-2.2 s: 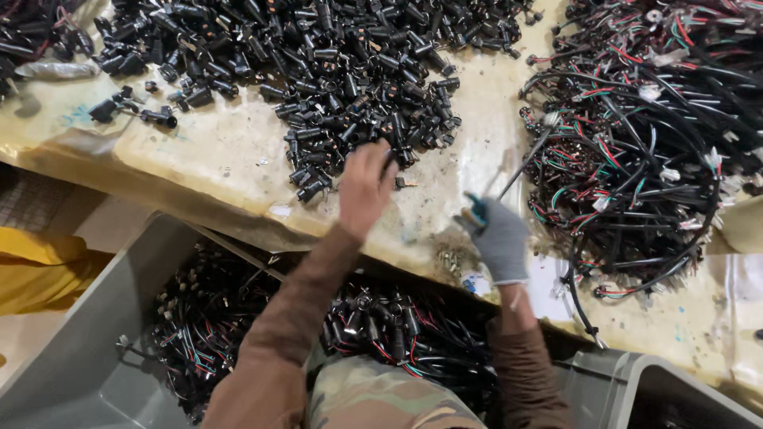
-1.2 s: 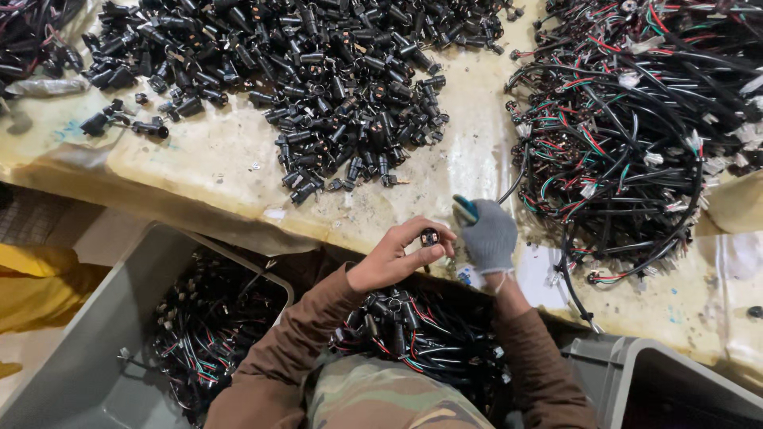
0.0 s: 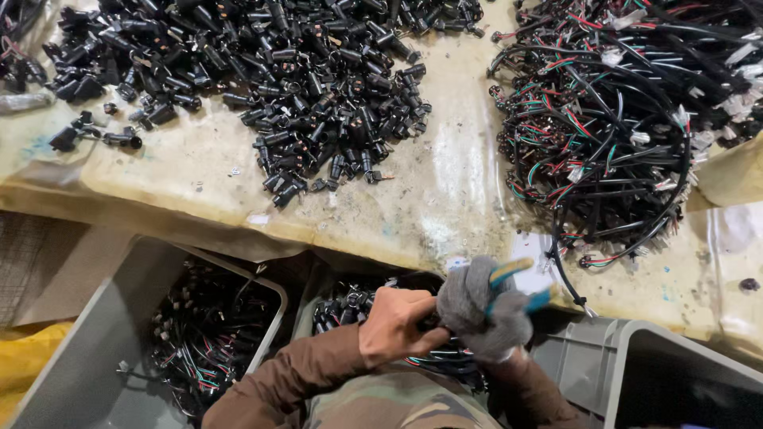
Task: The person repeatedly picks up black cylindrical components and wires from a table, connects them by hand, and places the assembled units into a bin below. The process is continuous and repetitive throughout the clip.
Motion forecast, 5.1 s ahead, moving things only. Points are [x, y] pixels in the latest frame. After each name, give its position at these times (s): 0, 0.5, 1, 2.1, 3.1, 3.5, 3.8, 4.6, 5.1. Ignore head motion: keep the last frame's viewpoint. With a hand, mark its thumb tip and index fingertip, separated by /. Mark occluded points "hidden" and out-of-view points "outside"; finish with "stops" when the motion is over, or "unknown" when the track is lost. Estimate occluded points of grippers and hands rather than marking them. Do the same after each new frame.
teal and yellow handled pliers: [510, 290] [597, 103] hidden [465, 209] [520, 252] [496, 252] [519, 191] [532, 176] [445, 223]
black cylindrical switch: [429, 319] [398, 350] hidden hidden hidden hidden hidden hidden hidden
black cylindrical switch: hidden hidden hidden [396, 239] [442, 317] [432, 302] hidden hidden hidden
black cable with white connector: hidden hidden [632, 145] [458, 171] [431, 259] [428, 245] [445, 333] hidden hidden
black cable with white connector: hidden hidden hidden hidden hidden hidden hidden [599, 89] [493, 175]
left hand: [444, 336]/[445, 315] [393, 373]/[419, 357] [349, 168]/[334, 150] [400, 230]/[408, 231] [452, 332]/[447, 308] [446, 311]/[442, 297] [388, 374]/[410, 357] [418, 148]/[416, 133] [419, 155]/[416, 136]
right hand: [527, 302]/[484, 304] [574, 106]/[605, 111] [691, 91]/[701, 84] [441, 205]/[449, 200] [561, 243]/[507, 269] [465, 251]/[467, 266] [507, 195]/[527, 192] [516, 186]/[508, 173] [448, 231]/[448, 210]

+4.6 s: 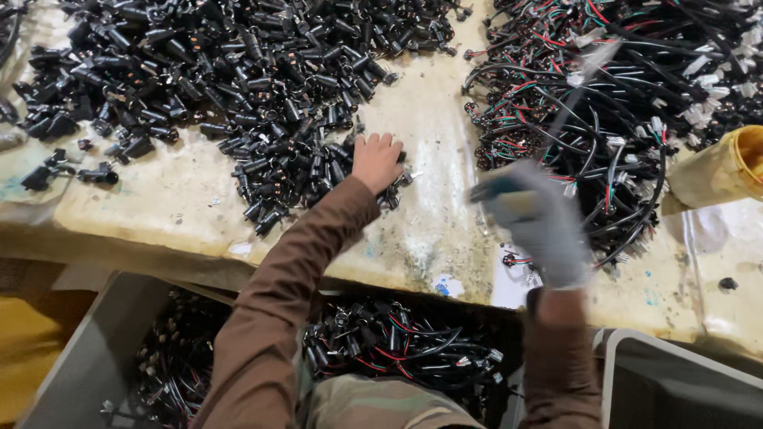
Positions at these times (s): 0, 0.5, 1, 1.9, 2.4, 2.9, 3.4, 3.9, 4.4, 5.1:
teal and yellow handled pliers: [507, 198] [429, 243] [451, 237] [507, 317] [524, 354] [523, 253] [452, 233] [439, 232] [529, 297] [498, 308]
black cylindrical switch: hidden [393, 170] [400, 265] [431, 344] [427, 358] hidden hidden hidden hidden hidden
black cylindrical switch: hidden hidden hidden hidden hidden hidden hidden [400, 249] [406, 285] [424, 345]
black cable with white connector: [563, 113] [472, 193] [472, 200] [425, 285] [429, 297] [444, 354] hidden hidden hidden hidden
black cable with white connector: hidden hidden hidden hidden hidden hidden [522, 205] [518, 205] [486, 236] [424, 275]
left hand: [399, 168]/[396, 154] [398, 179]/[394, 160] [408, 249]/[417, 253] [453, 361]/[445, 334] [453, 365]/[453, 333] [373, 397]/[406, 366] [384, 223]/[377, 205] [386, 238]/[410, 250] [424, 299]/[427, 278] [437, 351]/[439, 332]
right hand: [493, 208]/[483, 196] [432, 251]/[431, 230] [433, 238]/[440, 231] [548, 337]/[491, 326] [502, 369]/[481, 357] [515, 261]/[526, 242] [438, 238]/[452, 229] [445, 251]/[443, 228] [475, 278]/[479, 261] [538, 319]/[483, 319]

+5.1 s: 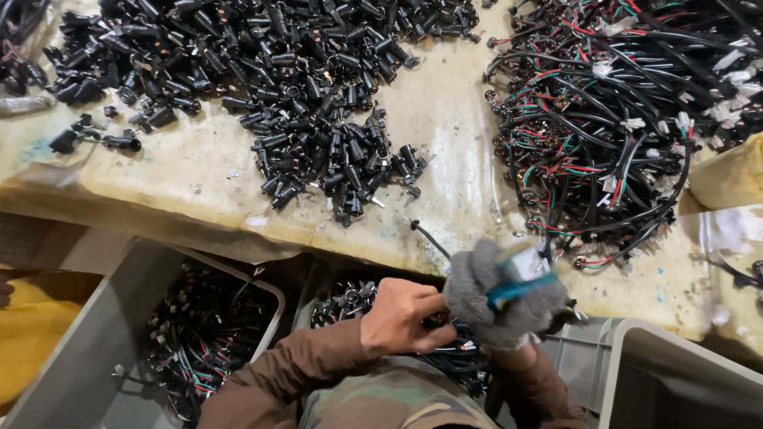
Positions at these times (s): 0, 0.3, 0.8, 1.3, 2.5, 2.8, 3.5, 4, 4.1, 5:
teal and yellow handled pliers: [515, 279] [522, 257] [537, 259] [580, 164] [440, 221] [462, 213] [444, 249] [507, 276] [501, 291] [525, 76]
black cylindrical switch: hidden hidden hidden hidden [414, 212] [416, 230] [408, 259] [430, 326] [428, 316] hidden
black cable with white connector: [441, 249] [441, 249] [443, 252] [458, 336] hidden hidden hidden hidden hidden hidden
black cable with white connector: hidden hidden hidden hidden [516, 204] [523, 197] [429, 210] [443, 253] [447, 249] [441, 323]
left hand: [447, 326]/[450, 308] [452, 328]/[452, 300] [453, 337]/[450, 314] [380, 362]/[415, 338] [398, 195]/[424, 209] [424, 223]/[432, 223] [426, 273]/[427, 249] [446, 334]/[447, 314] [451, 323]/[447, 307] [389, 343]/[412, 311]
right hand: [556, 288]/[499, 290] [562, 253]/[510, 278] [543, 263]/[509, 286] [566, 164]/[589, 160] [433, 228]/[440, 214] [447, 211]/[449, 202] [417, 254]/[432, 243] [506, 272]/[475, 295] [479, 282]/[462, 296] [512, 83]/[528, 75]

